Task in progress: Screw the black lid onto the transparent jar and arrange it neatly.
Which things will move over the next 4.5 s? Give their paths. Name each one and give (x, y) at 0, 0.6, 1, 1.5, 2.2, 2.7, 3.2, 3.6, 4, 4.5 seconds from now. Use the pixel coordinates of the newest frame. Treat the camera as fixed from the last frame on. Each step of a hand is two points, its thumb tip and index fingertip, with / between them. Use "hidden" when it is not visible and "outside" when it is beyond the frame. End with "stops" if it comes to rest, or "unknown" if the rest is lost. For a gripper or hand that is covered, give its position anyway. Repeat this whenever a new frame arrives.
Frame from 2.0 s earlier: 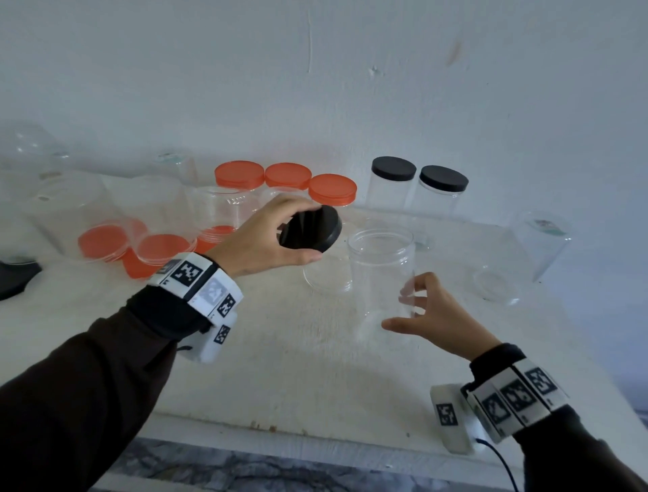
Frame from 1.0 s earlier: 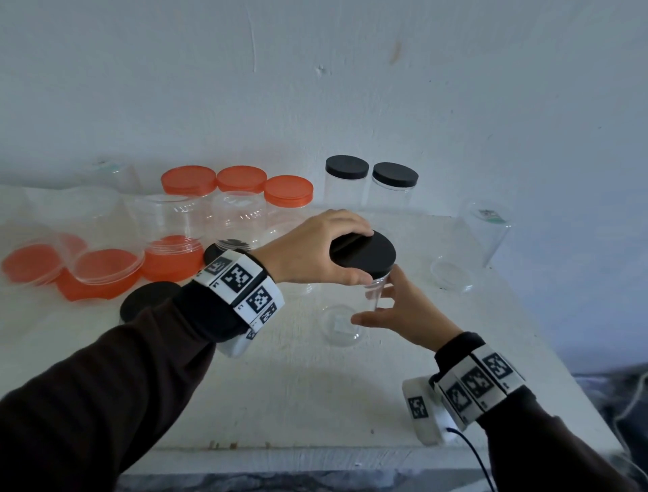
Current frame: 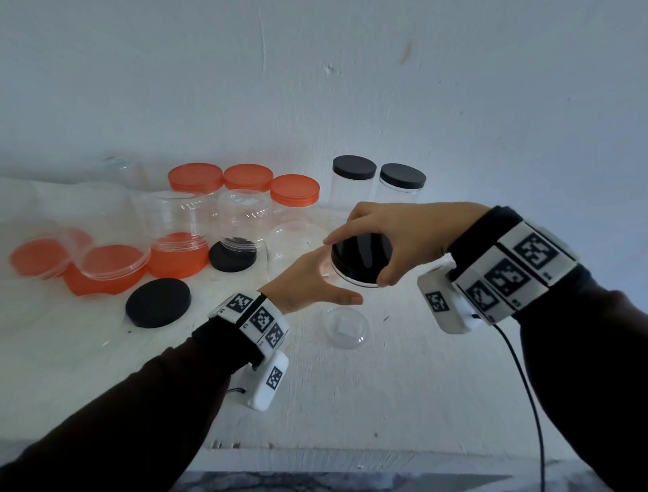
right hand: (374, 280)/(321, 239) (342, 281)/(331, 237) (353, 287)/(335, 244) (331, 271)/(358, 240) (366, 293)/(327, 246) (362, 287)/(330, 244) (357, 287)/(332, 243) (371, 292)/(329, 247) (368, 296)/(327, 242) (365, 292)/(328, 245)

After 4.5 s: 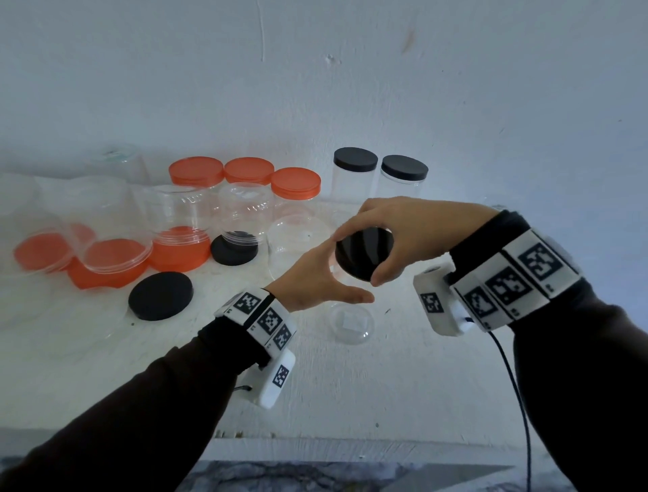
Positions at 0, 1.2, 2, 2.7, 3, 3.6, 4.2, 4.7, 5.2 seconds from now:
black lid: (367, 253) (388, 227) (367, 184) (365, 178) stops
tall transparent jar: (357, 299) (377, 268) (360, 220) (359, 213) stops
tall transparent jar: (494, 212) (494, 212) (494, 212) (494, 212) (494, 212) (494, 212) (415, 243) (273, 241) (255, 222)
left hand: (374, 296)/(364, 238) (343, 272)/(334, 213) (325, 246)/(320, 216) (325, 245)/(321, 217) (326, 245)/(320, 219) (327, 245)/(321, 219) (313, 224)/(301, 199) (192, 269)/(185, 252) (171, 318)/(184, 266)
right hand: (366, 283)/(329, 237) (382, 257)/(364, 212) (364, 208)/(359, 174) (357, 199)/(360, 163) (402, 189)/(409, 161) (465, 234)/(470, 192) (399, 263)/(396, 187) (309, 266)/(303, 196) (287, 264)/(308, 208)

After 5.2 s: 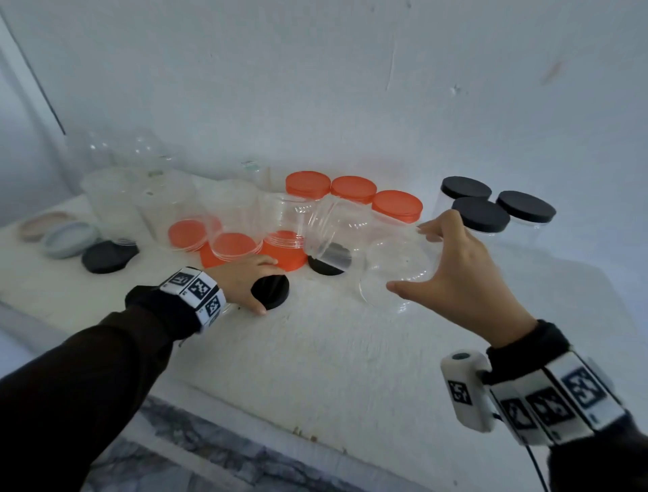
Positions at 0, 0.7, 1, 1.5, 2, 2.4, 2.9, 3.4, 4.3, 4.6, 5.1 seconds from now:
black lid: (269, 290) (285, 296) (330, 252) (417, 242) (465, 275) (470, 280) (466, 280) (462, 281) (461, 284) stops
tall transparent jar: (371, 243) (396, 255) (447, 275) (448, 317) (444, 327) (447, 329) (447, 330) (443, 329) stops
left hand: (269, 311)/(286, 268) (282, 315)/(306, 280) (335, 277)/(349, 232) (424, 263)/(430, 220) (475, 300)/(479, 262) (478, 307)/(482, 267) (459, 324)/(464, 238) (460, 326)/(453, 266) (455, 326)/(463, 272) (446, 324)/(462, 276) (451, 328)/(455, 269)
right hand: (389, 288)/(420, 237) (396, 315)/(424, 248) (427, 335)/(458, 274) (440, 363)/(461, 306) (438, 341)/(466, 306) (438, 342)/(467, 308) (493, 315)/(505, 258) (453, 311)/(425, 239) (474, 321)/(419, 264) (455, 314)/(422, 256) (426, 296)/(450, 262)

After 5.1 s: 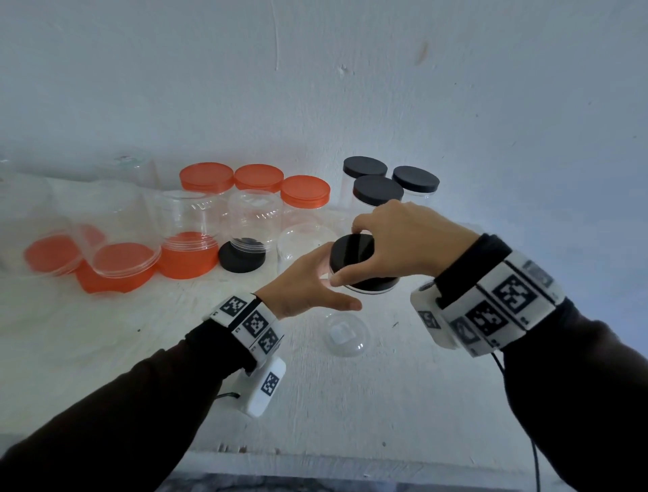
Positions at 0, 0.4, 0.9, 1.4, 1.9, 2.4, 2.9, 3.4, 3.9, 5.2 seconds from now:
black lid: (363, 263) (365, 264) (367, 265) (368, 264) (367, 265) (368, 267) (366, 265) (367, 268) (365, 267) (441, 212)
tall transparent jar: (352, 311) (354, 312) (354, 312) (355, 312) (355, 313) (356, 313) (355, 313) (355, 314) (354, 313) (427, 253)
left hand: (361, 304)/(360, 246) (371, 306)/(358, 249) (366, 305)/(355, 248) (369, 306)/(356, 249) (366, 305)/(356, 248) (370, 307)/(359, 245) (367, 305)/(360, 245) (370, 307)/(360, 242) (369, 306)/(360, 244) (339, 254)/(320, 228)
right hand: (332, 279)/(353, 240) (328, 275)/(360, 246) (331, 273)/(350, 239) (332, 270)/(351, 239) (331, 271)/(350, 238) (340, 284)/(336, 238) (355, 295)/(328, 236) (363, 297)/(327, 243) (338, 283)/(332, 239) (427, 233)/(430, 200)

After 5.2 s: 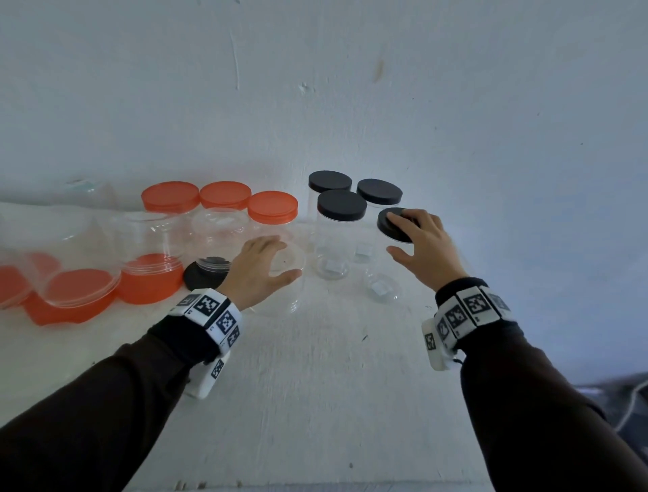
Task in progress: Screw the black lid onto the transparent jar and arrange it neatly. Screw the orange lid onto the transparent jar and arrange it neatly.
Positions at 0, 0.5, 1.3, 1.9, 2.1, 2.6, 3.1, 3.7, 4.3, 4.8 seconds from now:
orange lid: (150, 279) (150, 279) (146, 278) (155, 298) (158, 306) (174, 323) (180, 316) (180, 275) (245, 294) (257, 306)
short transparent jar: (273, 278) (273, 278) (273, 278) (273, 278) (258, 297) (249, 306) (247, 299) (241, 299) (247, 332) (243, 338)
left hand: (301, 271)/(286, 244) (298, 269)/(284, 241) (167, 306)/(161, 275) (176, 329)/(177, 284) (176, 339)/(184, 303) (178, 356)/(192, 305) (187, 345)/(196, 289) (177, 305)/(192, 245) (249, 337)/(259, 269) (258, 348)/(273, 279)
right hand: (390, 245)/(392, 213) (388, 241)/(398, 206) (248, 283)/(261, 243) (248, 302)/(254, 246) (246, 310)/(242, 251) (248, 329)/(240, 264) (243, 324)/(271, 262) (237, 327)/(269, 273) (255, 354)/(275, 307) (254, 354)/(279, 305)

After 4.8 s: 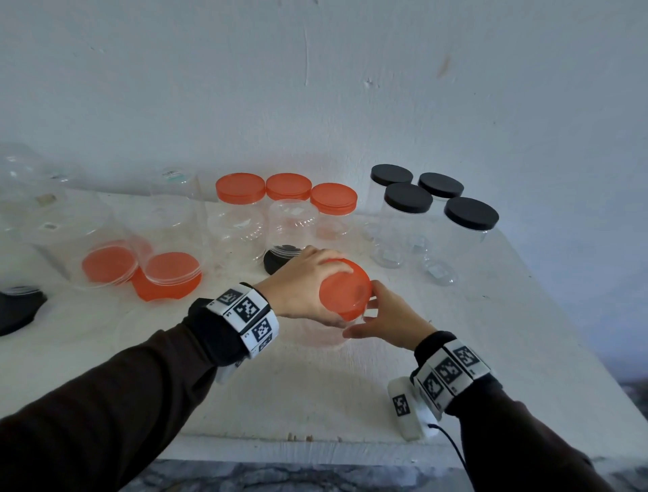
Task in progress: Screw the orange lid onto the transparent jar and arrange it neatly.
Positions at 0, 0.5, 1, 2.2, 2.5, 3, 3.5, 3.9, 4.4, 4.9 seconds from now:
orange lid: (342, 289) (328, 289) (328, 296) (331, 295) (331, 296) (331, 295) (328, 295) (329, 296) (343, 242) (342, 223)
short transparent jar: (329, 318) (325, 316) (322, 319) (324, 318) (325, 319) (325, 319) (324, 318) (325, 319) (341, 266) (339, 245)
left hand: (350, 326)/(355, 266) (322, 327)/(319, 260) (320, 327)/(322, 268) (322, 326)/(322, 270) (322, 327)/(325, 270) (323, 327)/(324, 273) (322, 327)/(326, 271) (324, 326)/(324, 272) (270, 236)/(267, 217) (254, 240)/(252, 215)
right hand: (339, 332)/(354, 289) (329, 326)/(316, 256) (348, 321)/(295, 270) (307, 316)/(305, 258) (316, 319)/(297, 267) (316, 317)/(300, 263) (312, 318)/(301, 263) (311, 318)/(305, 261) (337, 263)/(334, 239) (335, 238)/(334, 218)

